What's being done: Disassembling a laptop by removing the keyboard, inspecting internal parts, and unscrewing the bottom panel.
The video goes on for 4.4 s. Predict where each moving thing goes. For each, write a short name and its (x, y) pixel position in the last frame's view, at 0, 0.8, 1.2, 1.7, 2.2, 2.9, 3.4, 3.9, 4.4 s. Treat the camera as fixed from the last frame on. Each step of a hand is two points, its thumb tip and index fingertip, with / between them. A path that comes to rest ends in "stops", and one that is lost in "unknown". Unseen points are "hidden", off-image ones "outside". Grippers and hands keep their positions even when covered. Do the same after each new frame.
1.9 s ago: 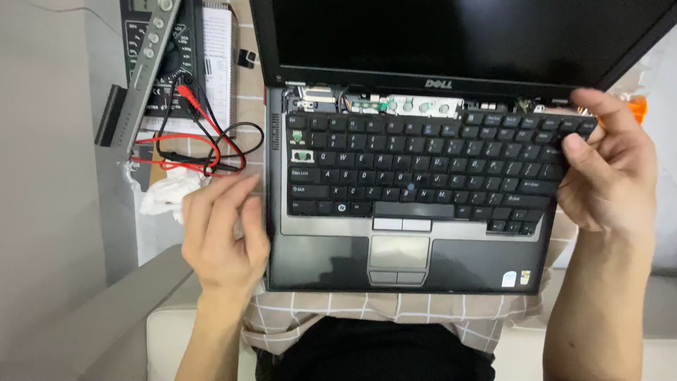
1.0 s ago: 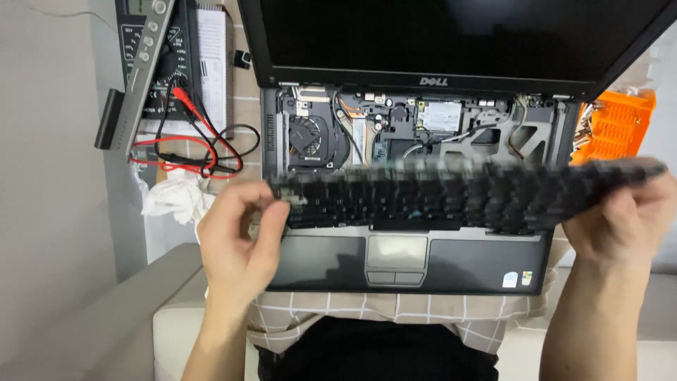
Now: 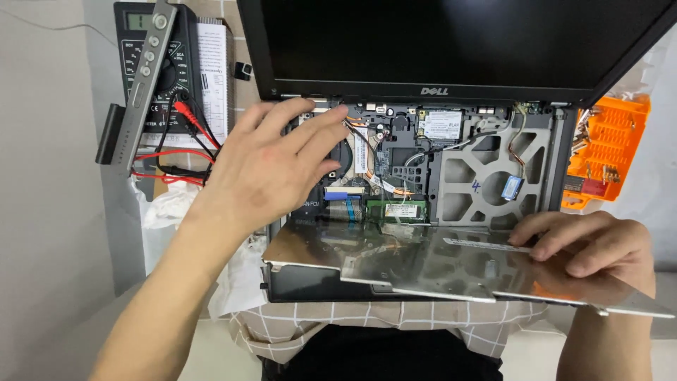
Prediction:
black laptop keyboard: (450, 265) (443, 276) (440, 274) (443, 271) (443, 268) (443, 261) (444, 260) (444, 256) (448, 268)
left hand: (336, 155)/(345, 126) (363, 167)/(367, 185) (327, 187)/(335, 202) (366, 145)/(370, 154) (380, 179)/(370, 172) (375, 163)/(385, 173) (389, 170)/(365, 192) (375, 148)/(385, 159) (367, 166)/(376, 177)
right hand: (538, 284)/(568, 269) (564, 312)/(566, 290) (550, 304)/(565, 288) (543, 304)/(566, 284) (538, 288)/(566, 282) (559, 300)/(568, 275) (555, 293)/(570, 276) (534, 278)/(570, 271) (567, 298)/(572, 277)

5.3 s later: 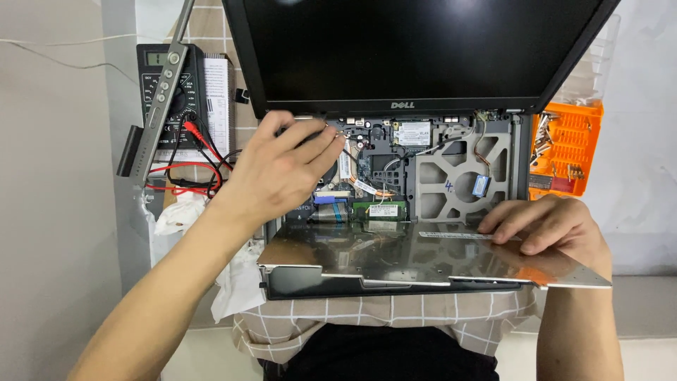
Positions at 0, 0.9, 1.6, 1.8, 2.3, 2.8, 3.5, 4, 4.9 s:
black laptop keyboard: (423, 254) (426, 250) (403, 179) (401, 184) (401, 183) (400, 184) (401, 173) (402, 179) (395, 188)
left hand: (318, 145)/(338, 141) (274, 156)/(299, 143) (284, 184)/(264, 146) (285, 177)/(276, 143) (318, 182)/(286, 132) (314, 181)/(290, 132) (311, 166)/(288, 120) (312, 172)/(288, 135) (316, 168)/(285, 144)
right hand: (526, 278)/(523, 251) (500, 258)/(522, 252) (489, 183)/(543, 126) (472, 185)/(491, 160) (496, 154)/(520, 112) (519, 135)/(526, 122) (521, 111)/(530, 94) (530, 132)/(536, 113) (521, 124)/(534, 142)

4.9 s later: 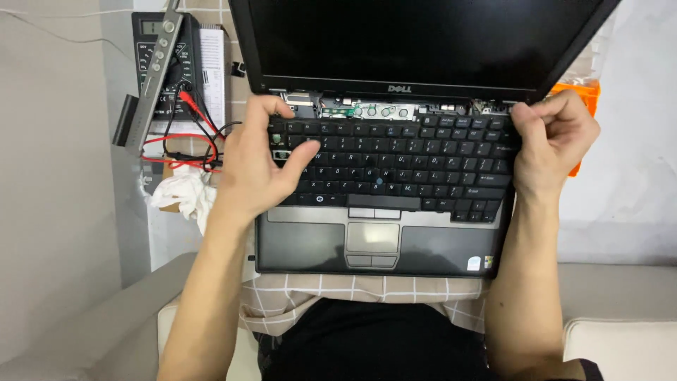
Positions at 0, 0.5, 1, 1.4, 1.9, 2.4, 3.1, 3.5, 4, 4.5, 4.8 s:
black laptop keyboard: (391, 166) (405, 165) (414, 216) (415, 228) (417, 210) (408, 219) (408, 214) (413, 226) (420, 242) (419, 255) (424, 278)
left hand: (314, 143)/(283, 118) (300, 115)/(293, 115) (307, 132)/(299, 133) (335, 174)/(303, 128) (335, 174)/(301, 128) (390, 194)/(372, 139) (333, 181)/(292, 126) (338, 180)/(291, 125) (411, 177)/(388, 124) (401, 198)/(383, 133) (351, 209)/(348, 165)
right hand: (519, 104)/(531, 122) (500, 105)/(510, 130) (484, 139)/(491, 140) (376, 215)/(399, 142) (411, 203)/(464, 132) (405, 198)/(423, 138) (370, 205)/(363, 144) (407, 203)/(431, 139) (404, 205)/(428, 139) (409, 204)/(468, 133) (413, 203)/(436, 146)

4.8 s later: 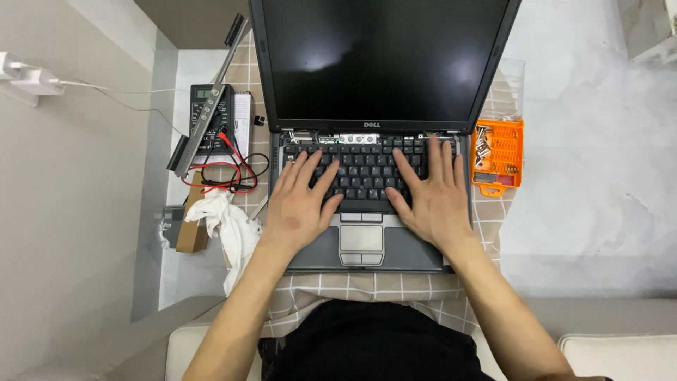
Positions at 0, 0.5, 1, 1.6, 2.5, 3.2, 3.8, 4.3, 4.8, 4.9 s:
gray hinge cover strip with buttons: (214, 95) (214, 95) (214, 95) (214, 95) (217, 87) (245, 241) (334, 254) (397, 265) (462, 314) (470, 320)
left hand: (340, 194)/(337, 163) (344, 198)/(331, 167) (407, 183)/(398, 149) (408, 180)/(401, 147) (195, 119)/(192, 112) (182, 172)/(222, 181) (379, 226)/(392, 234) (397, 295)/(406, 248) (433, 319)/(431, 298) (436, 323)/(438, 302)
right hand: (385, 190)/(397, 150) (382, 195)/(381, 165) (392, 197)/(412, 150) (392, 199)/(408, 149) (385, 204)/(433, 143) (423, 169)/(431, 139) (473, 219)/(458, 189) (495, 252)/(502, 206) (529, 353)/(547, 243) (548, 371)/(518, 297)

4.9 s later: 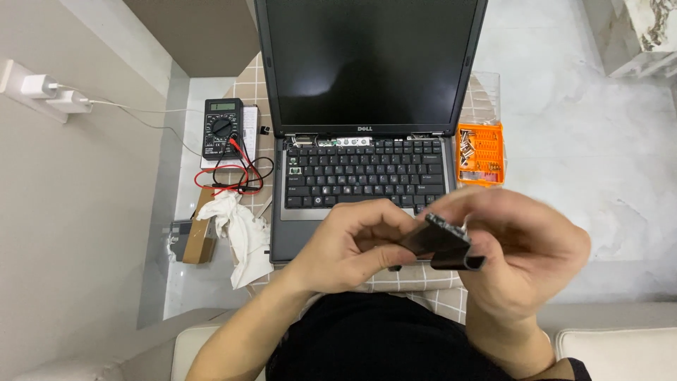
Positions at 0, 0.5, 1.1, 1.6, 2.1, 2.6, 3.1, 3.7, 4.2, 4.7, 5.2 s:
gray hinge cover strip with buttons: (436, 239) (418, 233) (454, 271) (431, 165) (372, 135) (355, 121) (356, 119) (352, 118) stops
left hand: (414, 258)/(415, 240) (424, 262)/(421, 245) (414, 278)/(390, 218) (294, 135)/(303, 121) (270, 146)/(273, 132) (262, 134)/(267, 118) (268, 128)/(270, 111) (274, 128)/(275, 116) stops
right hand: (480, 242)/(467, 211) (454, 222)/(452, 212) (489, 294)/(453, 254) (346, 147)/(344, 134) (303, 129)/(307, 128) (297, 121)/(298, 123) (299, 121)/(298, 123) (296, 120)/(297, 124) (298, 121)/(296, 124) (297, 120)/(294, 122) (294, 117)/(301, 122)

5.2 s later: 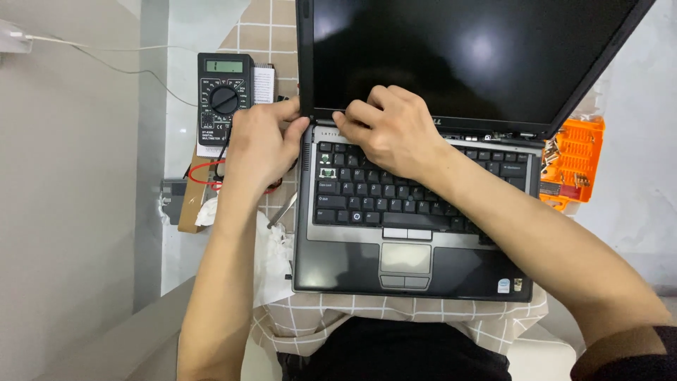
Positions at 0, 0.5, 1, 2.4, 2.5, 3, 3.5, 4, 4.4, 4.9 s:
left hand: (302, 119)/(307, 103) (305, 121)/(309, 105) (323, 134)/(310, 112) (367, 123)/(324, 78) (361, 124)/(322, 81) (353, 127)/(318, 83) (365, 136)/(313, 89) (380, 118)/(379, 70) (445, 189)/(430, 142) (427, 181)/(416, 145)
right hand: (343, 114)/(350, 120) (334, 122)/(333, 125) (478, 160)/(500, 133) (387, 174)/(375, 144) (388, 178)/(375, 145) (401, 190)/(405, 141) (383, 203)/(409, 142) (406, 203)/(425, 146) (430, 206)/(460, 151) (435, 211)/(456, 155)

